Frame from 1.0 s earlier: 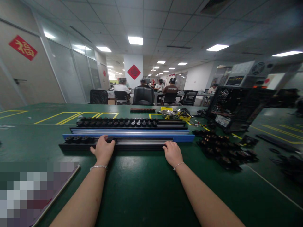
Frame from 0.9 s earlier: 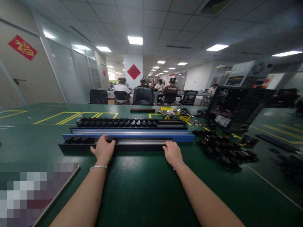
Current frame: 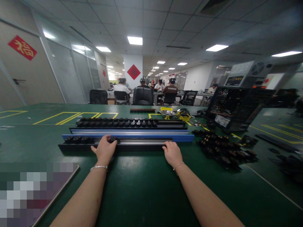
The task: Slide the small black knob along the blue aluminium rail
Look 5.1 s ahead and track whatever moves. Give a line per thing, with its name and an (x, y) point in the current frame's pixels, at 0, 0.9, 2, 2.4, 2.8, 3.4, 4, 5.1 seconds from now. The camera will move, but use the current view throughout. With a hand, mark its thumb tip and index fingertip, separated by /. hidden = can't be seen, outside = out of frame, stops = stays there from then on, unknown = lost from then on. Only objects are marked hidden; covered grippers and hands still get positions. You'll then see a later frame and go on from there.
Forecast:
small black knob: (112, 139) (114, 140) (118, 140) (119, 140) (120, 140) (122, 140) (123, 139) (126, 140)
left hand: (115, 140)/(111, 137) (117, 140)/(112, 137) (120, 141)/(116, 137) (121, 141)/(117, 137) (122, 141)/(118, 137) (123, 141)/(120, 137) (124, 141)/(121, 138) (121, 140)/(122, 140)

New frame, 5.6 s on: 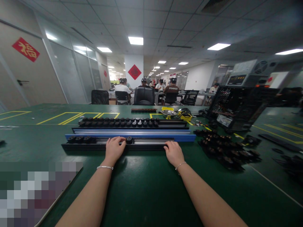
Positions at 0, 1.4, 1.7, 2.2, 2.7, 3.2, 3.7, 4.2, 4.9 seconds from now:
small black knob: (129, 140) (134, 140) (135, 140) (136, 140) (136, 140) (137, 139) (139, 140) (140, 140) (144, 140)
left hand: (124, 141)/(126, 141) (128, 144)/(130, 141) (129, 144)/(131, 142) (130, 145)/(133, 142) (130, 145)/(133, 142) (131, 145)/(134, 142) (133, 147)/(135, 142) (134, 148)/(137, 142) (138, 150)/(140, 142)

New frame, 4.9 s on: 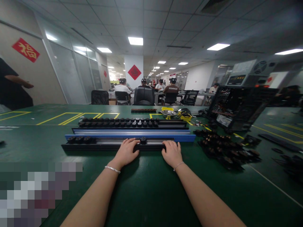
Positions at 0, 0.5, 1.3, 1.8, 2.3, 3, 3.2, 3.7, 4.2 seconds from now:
small black knob: (143, 140) (145, 141) (148, 141) (151, 141) (153, 140) (154, 140) (155, 140) (156, 140) (158, 140)
left hand: (138, 150)/(140, 142) (139, 153)/(143, 143) (142, 155)/(146, 143) (144, 156)/(149, 145) (145, 156)/(150, 144) stops
right hand: (164, 149)/(162, 144) (163, 150)/(161, 142) (156, 154)/(150, 141) (155, 154)/(149, 142) (156, 153)/(150, 142) (157, 153)/(151, 142) stops

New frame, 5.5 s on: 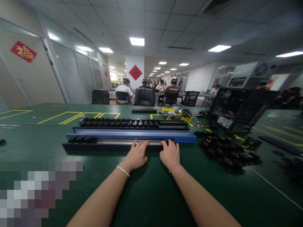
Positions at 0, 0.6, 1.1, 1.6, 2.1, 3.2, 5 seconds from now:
small black knob: (166, 141) (169, 141) (172, 141) (174, 141) (175, 142) (179, 142) hidden
right hand: (164, 151)/(162, 142) (166, 150)/(164, 142) (169, 149)/(167, 142) (171, 148)/(169, 142) (172, 148)/(170, 142) (175, 147)/(173, 142) unknown

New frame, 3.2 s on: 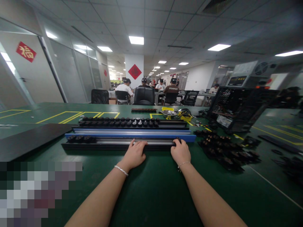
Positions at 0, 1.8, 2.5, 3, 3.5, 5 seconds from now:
small black knob: (88, 139) (88, 139) (88, 139) (88, 139) (88, 139) (100, 139)
left hand: (143, 154)/(148, 144) (142, 154)/(148, 145) (142, 154)/(148, 145) (139, 145)/(141, 141) (110, 140)/(103, 138) (104, 139)/(98, 138)

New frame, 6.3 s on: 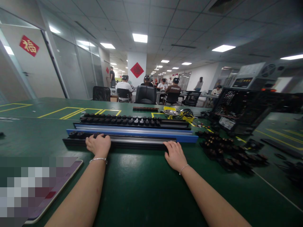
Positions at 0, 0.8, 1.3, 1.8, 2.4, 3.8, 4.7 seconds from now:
small black knob: (104, 136) (106, 137) (106, 137) (107, 138) (109, 137) (112, 138) (115, 138)
left hand: (106, 136)/(103, 135) (109, 137)/(106, 135) (109, 137)/(108, 135) (111, 139)/(109, 136) (112, 139)/(113, 136) (115, 139)/(116, 137) (118, 140)/(119, 137)

